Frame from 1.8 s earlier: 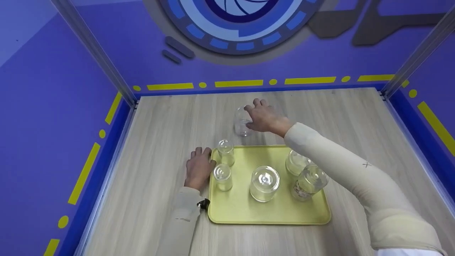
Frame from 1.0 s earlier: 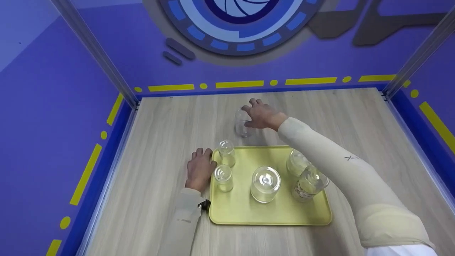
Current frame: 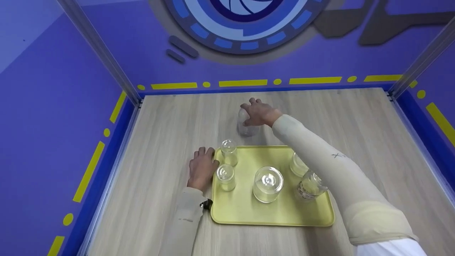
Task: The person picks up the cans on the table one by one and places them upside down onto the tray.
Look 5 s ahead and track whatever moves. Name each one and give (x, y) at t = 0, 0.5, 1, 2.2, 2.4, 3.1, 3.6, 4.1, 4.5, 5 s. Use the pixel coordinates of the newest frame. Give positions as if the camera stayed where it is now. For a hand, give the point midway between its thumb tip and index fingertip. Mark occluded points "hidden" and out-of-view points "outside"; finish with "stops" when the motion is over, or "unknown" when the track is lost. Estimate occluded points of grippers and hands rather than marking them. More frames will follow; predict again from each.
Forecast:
clear plastic jar: (246, 122) (246, 122) (246, 121) (251, 121) (252, 121) (256, 118) (257, 116) stops
right hand: (245, 118) (246, 119) (247, 119) (251, 117) (253, 117) (258, 112) (260, 111) (261, 110) (262, 110) (266, 109)

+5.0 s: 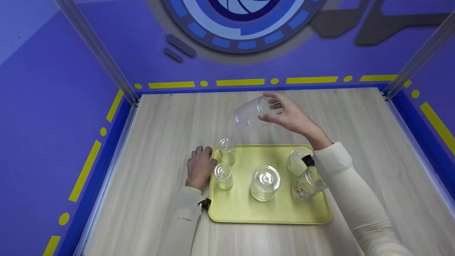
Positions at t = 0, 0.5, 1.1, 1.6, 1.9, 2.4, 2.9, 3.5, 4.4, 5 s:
clear plastic jar: (253, 112) (257, 108) (265, 99) (273, 101) (277, 106) (280, 111) (281, 111) (280, 113) (280, 114) (276, 115)
left hand: (216, 157) (216, 158) (216, 158) (216, 158) (215, 158) (215, 153) (213, 134) (223, 120) (248, 108) (258, 111)
right hand: (263, 108) (269, 103) (282, 95) (292, 97) (296, 103) (300, 108) (300, 107) (298, 109) stops

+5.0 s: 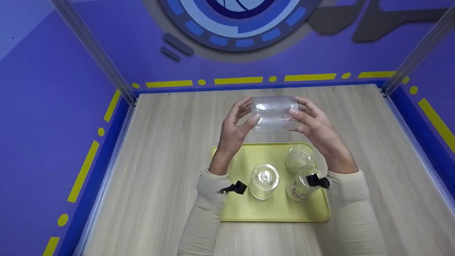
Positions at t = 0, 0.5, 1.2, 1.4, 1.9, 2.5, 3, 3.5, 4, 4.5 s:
clear plastic jar: (274, 113) (274, 113) (273, 114) (273, 114) (268, 114) (265, 115) (266, 118) (266, 119) (267, 120) (267, 123)
left hand: (256, 109) (257, 110) (256, 111) (256, 111) (253, 111) (253, 112) (257, 114) (259, 114) (263, 115) (268, 118)
right hand: (293, 108) (293, 108) (292, 108) (291, 108) (301, 106) (317, 111) (321, 119) (321, 128) (320, 136) (319, 143)

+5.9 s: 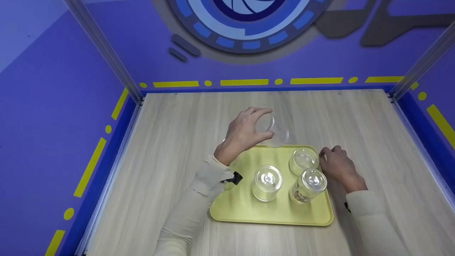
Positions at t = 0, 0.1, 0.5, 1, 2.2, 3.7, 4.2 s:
clear plastic jar: (272, 129) (272, 130) (272, 131) (272, 136) (269, 147) (268, 151) (269, 152)
left hand: (275, 124) (275, 124) (275, 125) (278, 131) (280, 142) (277, 150) (278, 152)

